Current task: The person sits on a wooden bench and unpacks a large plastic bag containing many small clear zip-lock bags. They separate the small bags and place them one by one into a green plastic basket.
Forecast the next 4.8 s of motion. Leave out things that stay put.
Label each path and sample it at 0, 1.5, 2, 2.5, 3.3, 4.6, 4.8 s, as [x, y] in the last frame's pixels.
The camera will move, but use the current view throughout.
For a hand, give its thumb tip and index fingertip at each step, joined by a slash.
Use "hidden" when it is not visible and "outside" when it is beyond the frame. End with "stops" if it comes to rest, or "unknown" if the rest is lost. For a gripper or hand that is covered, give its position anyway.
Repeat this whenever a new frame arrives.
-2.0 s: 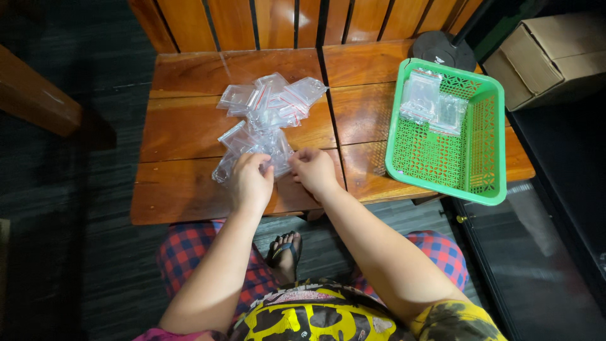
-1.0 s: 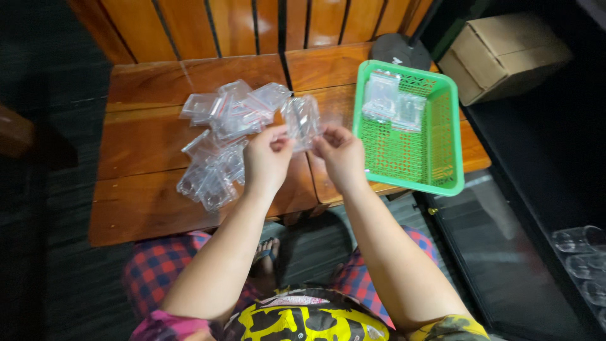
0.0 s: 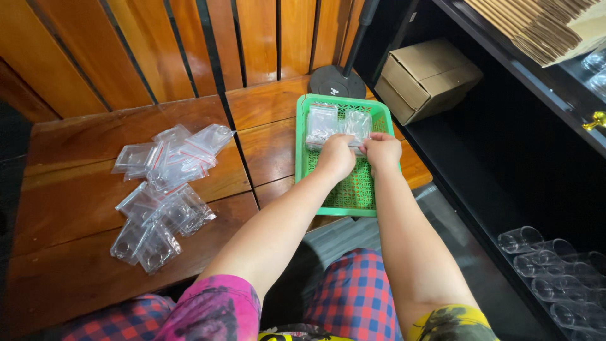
small clear zip-lock bag: [357, 129] [344, 140] [344, 140] [344, 140] [344, 140] hidden hidden
small clear zip-lock bag: [140, 202] [140, 202] [140, 202] [150, 204] [161, 218] [352, 126] [354, 125]
left hand: [352, 149]/[353, 137] [183, 189]/[183, 182] [129, 218]/[122, 212] [150, 220]/[140, 210] [160, 230]/[150, 223] [338, 136]/[334, 123] [349, 132]/[341, 120]
right hand: [365, 141]/[369, 135] [249, 163]/[250, 155] [182, 205]/[181, 192] [166, 202]/[166, 195] [183, 223]/[187, 211] [352, 147]/[361, 137] [361, 136]/[367, 129]

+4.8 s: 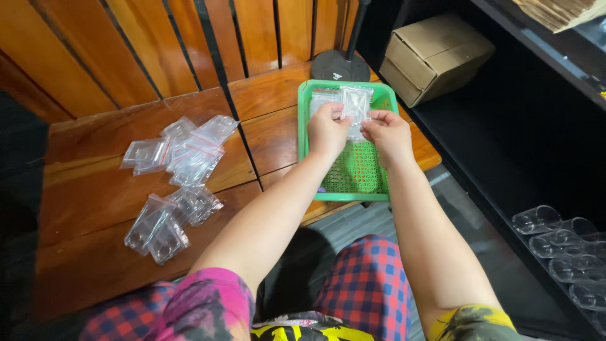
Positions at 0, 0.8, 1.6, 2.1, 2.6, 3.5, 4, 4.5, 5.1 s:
small clear zip-lock bag: [166, 239] [166, 239] [166, 239] [166, 239] [163, 238] [182, 204] [243, 157] [336, 120] [362, 113]
left hand: [350, 119]/[342, 108] [351, 122]/[350, 127] [285, 154]/[283, 144] [151, 224]/[144, 219] [156, 259]/[152, 255] [196, 216]/[199, 220] [254, 174]/[251, 175] [330, 134]/[325, 130] [361, 133]/[359, 120]
right hand: [363, 123]/[368, 115] [368, 125]/[362, 120] [311, 120]/[311, 110] [227, 202]/[225, 197] [190, 239]/[189, 227] [198, 233]/[193, 231] [269, 171]/[272, 165] [347, 139]/[353, 129] [375, 127]/[376, 116]

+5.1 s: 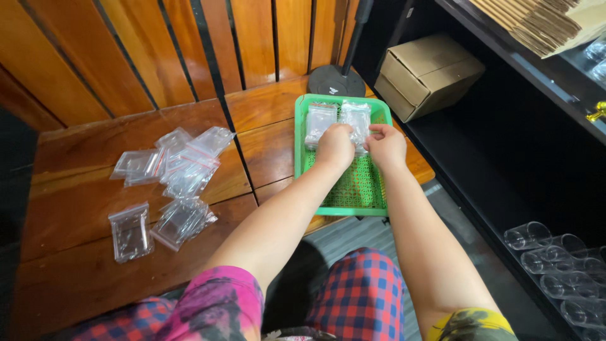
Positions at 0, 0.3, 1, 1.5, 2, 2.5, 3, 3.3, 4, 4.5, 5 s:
small clear zip-lock bag: [180, 224] [180, 224] [180, 224] [180, 224] [180, 224] [186, 217] [194, 227] [197, 231] [266, 161] [344, 128] [354, 120]
left hand: [353, 144]/[352, 132] [349, 138]/[349, 137] [339, 136]/[336, 132] [192, 187]/[188, 181] [164, 232]/[155, 224] [187, 236]/[171, 219] [192, 233]/[181, 217] [197, 227]/[193, 211] [245, 159]/[248, 159] [339, 144]/[328, 133] [350, 132]/[347, 119]
right hand: [367, 139]/[369, 128] [367, 137]/[361, 130] [372, 130]/[367, 122] [306, 133]/[302, 123] [213, 210]/[214, 198] [206, 217]/[211, 198] [209, 215]/[214, 204] [213, 213]/[218, 203] [294, 172]/[295, 152] [350, 146]/[357, 139] [362, 131]/[368, 119]

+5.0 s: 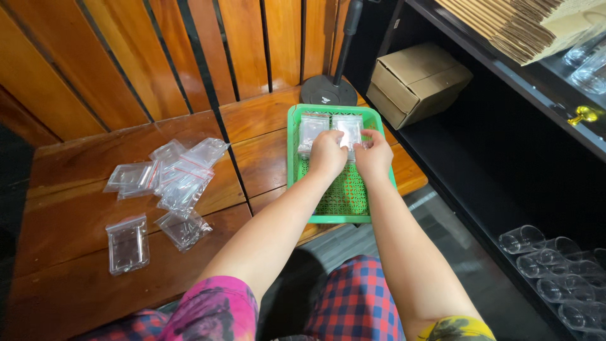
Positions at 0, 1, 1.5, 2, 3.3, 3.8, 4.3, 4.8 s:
small clear zip-lock bag: [207, 153] [207, 153] [207, 153] [207, 153] [240, 159] [241, 169] [292, 175] [319, 172]
left hand: [344, 146]/[342, 133] [343, 145]/[340, 146] [232, 164]/[224, 157] [167, 153]/[159, 145] [241, 156]/[227, 135] [234, 151]/[233, 139] [298, 149]/[297, 136] [318, 187]/[316, 189]
right hand: [356, 145]/[362, 133] [347, 145]/[356, 133] [297, 155]/[303, 136] [243, 231]/[242, 215] [252, 218]/[255, 207] [251, 199]/[249, 194] [304, 176]/[311, 158] [330, 179]/[332, 168]

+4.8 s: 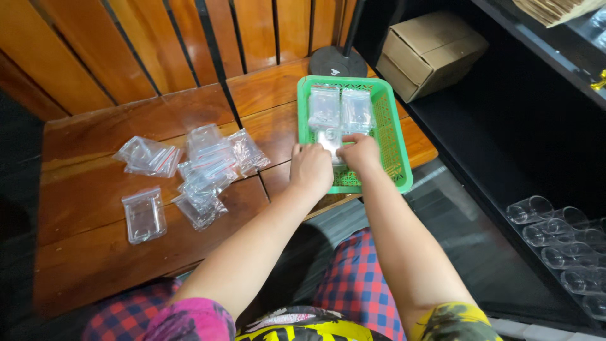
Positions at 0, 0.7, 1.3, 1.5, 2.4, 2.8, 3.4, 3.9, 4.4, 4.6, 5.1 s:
small clear zip-lock bag: [246, 152] [246, 152] [252, 157] [253, 155] [257, 153] [261, 153] [294, 138] [333, 131] [327, 150] [327, 151] [330, 154]
left hand: [329, 160]/[326, 162] [339, 170]/[329, 170] [256, 142]/[243, 124] [254, 144]/[242, 128] [257, 145]/[254, 131] [256, 146]/[255, 132] [296, 151]/[303, 148] [327, 158]/[328, 143] [330, 147]/[322, 158] [333, 147]/[326, 154] [327, 159]/[323, 150]
right hand: [339, 153]/[341, 142] [333, 153]/[338, 143] [263, 165]/[270, 160] [250, 189]/[253, 173] [260, 190]/[258, 168] [258, 185]/[259, 167] [318, 139]/[304, 141] [339, 143]/[345, 136] [334, 157]/[339, 145] [334, 157]/[339, 148] [329, 151]/[339, 142]

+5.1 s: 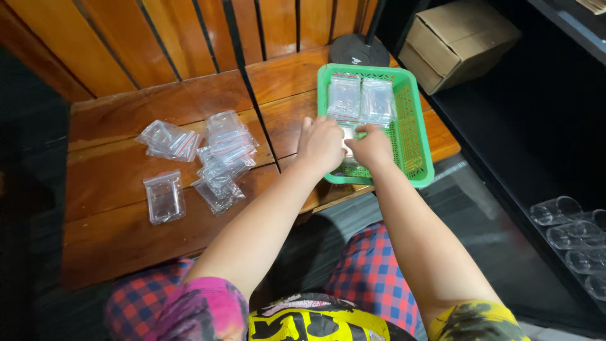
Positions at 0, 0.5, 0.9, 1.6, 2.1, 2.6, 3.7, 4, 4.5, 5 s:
small clear zip-lock bag: [227, 163] [227, 163] [227, 163] [229, 173] [232, 173] [277, 171] [344, 145] [345, 140] [347, 145] [333, 156]
left hand: [344, 149]/[341, 140] [227, 154]/[220, 149] [206, 178]/[196, 174] [217, 181]/[208, 176] [221, 174]/[211, 165] [272, 153]/[265, 134] [332, 129]/[334, 126] [335, 125]/[337, 132] [345, 129]/[342, 137] [253, 141]/[245, 132]
right hand: [346, 142]/[356, 133] [282, 143]/[288, 130] [241, 176]/[251, 159] [250, 169]/[256, 163] [256, 168]/[257, 157] [287, 162]/[286, 150] [355, 147]/[357, 141] [353, 149]/[355, 142] [353, 152]/[359, 145] [321, 137]/[325, 130]

